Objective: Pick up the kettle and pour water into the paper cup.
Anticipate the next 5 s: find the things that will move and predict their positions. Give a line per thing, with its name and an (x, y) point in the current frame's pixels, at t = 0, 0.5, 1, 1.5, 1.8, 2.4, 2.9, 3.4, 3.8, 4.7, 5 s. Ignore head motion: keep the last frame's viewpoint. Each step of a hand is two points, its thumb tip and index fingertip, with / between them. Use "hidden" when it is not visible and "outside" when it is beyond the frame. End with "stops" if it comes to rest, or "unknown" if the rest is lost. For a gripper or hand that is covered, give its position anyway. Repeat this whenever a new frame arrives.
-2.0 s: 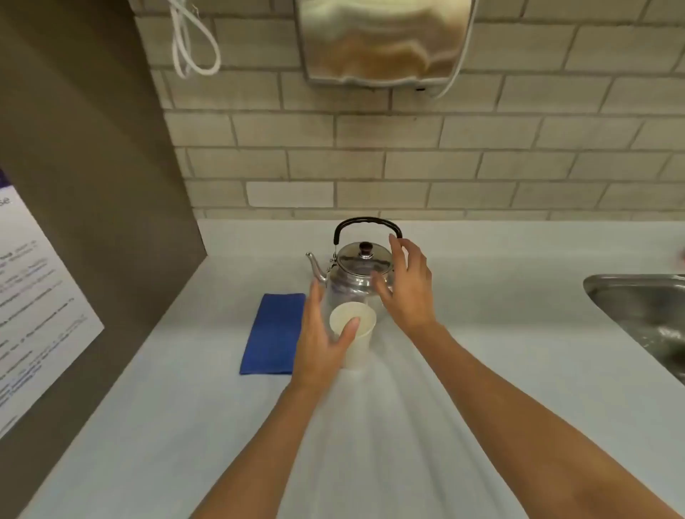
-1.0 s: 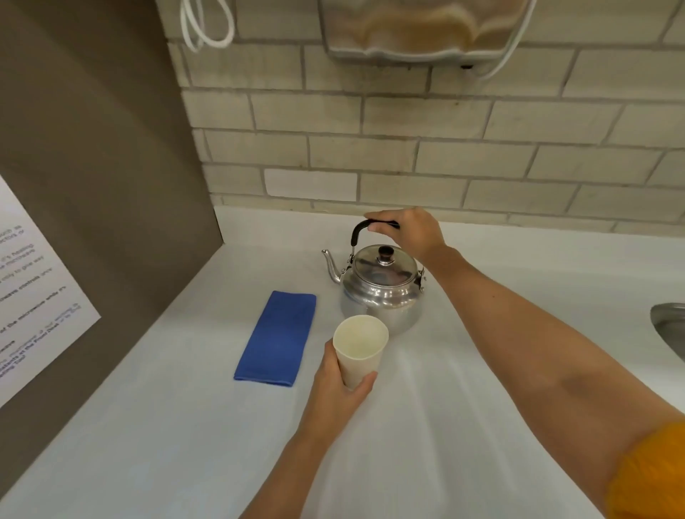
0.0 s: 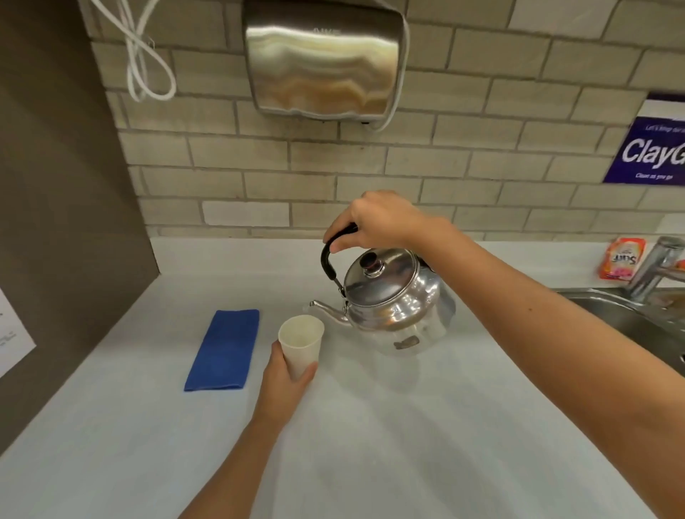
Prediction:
right hand: (329, 245)/(324, 236) (320, 267)/(316, 258) (315, 268)/(310, 260) (316, 266)/(310, 256) (316, 268)/(310, 258) (315, 265)/(310, 257) (313, 264)/(308, 256) (311, 265)/(304, 257) (309, 266)/(303, 257) (311, 265)/(306, 257) (321, 260)/(315, 251)

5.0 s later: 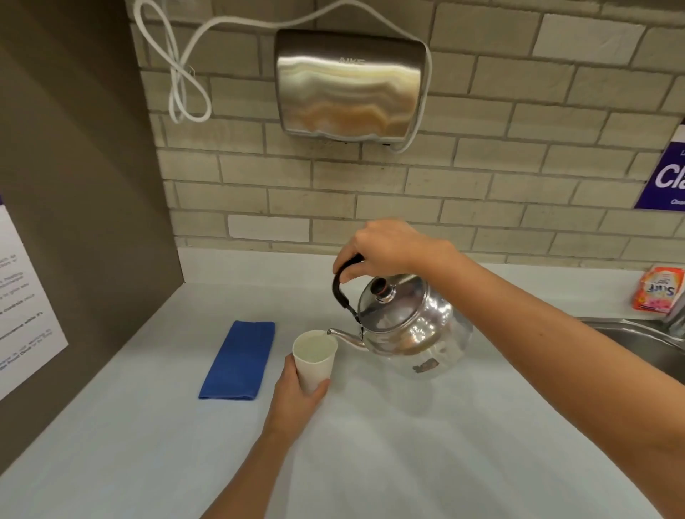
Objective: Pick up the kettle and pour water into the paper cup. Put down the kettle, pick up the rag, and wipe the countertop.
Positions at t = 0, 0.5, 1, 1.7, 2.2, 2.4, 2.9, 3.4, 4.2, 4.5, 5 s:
silver kettle with black handle: (409, 319) (374, 298) (337, 310) stops
folded blue rag: (239, 360) (239, 360) (239, 360) (239, 360) (244, 361) (228, 389) (283, 483) (345, 498) (432, 372) (402, 396) (420, 411)
left hand: (332, 380)/(306, 349) (332, 381)/(306, 352) (332, 382)/(306, 351) (319, 391)/(297, 347) (264, 338)/(262, 322) (252, 368)/(255, 343) (299, 444)/(283, 407) (359, 457)/(333, 421) (447, 351)/(432, 332) (419, 368)/(407, 345) (439, 383)/(427, 364)
right hand: (337, 276)/(332, 268) (354, 238)/(351, 232) (325, 258)/(322, 255) (352, 286)/(356, 260) (365, 387)/(365, 366) (364, 386)/(365, 367) (386, 404)/(386, 384) (431, 412)/(427, 388) (475, 377)/(472, 356) (473, 364)/(471, 345) (464, 367)/(462, 349)

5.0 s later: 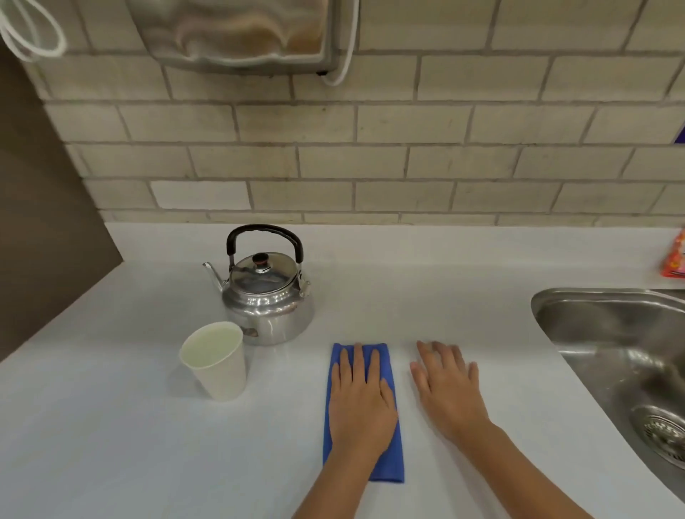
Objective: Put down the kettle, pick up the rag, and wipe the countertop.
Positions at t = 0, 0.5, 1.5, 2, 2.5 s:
folded blue rag: (363, 411) (335, 441) (136, 447) (60, 423) (124, 388)
left hand: (382, 381)/(375, 355) (350, 399)/(333, 362) (152, 408)/(138, 380) (82, 390)/(76, 363) (148, 359)/(155, 331)
right hand: (417, 360)/(420, 337) (403, 371)/(404, 354) (310, 396)/(319, 369) (306, 374)/(315, 351) (299, 354)/(311, 338)

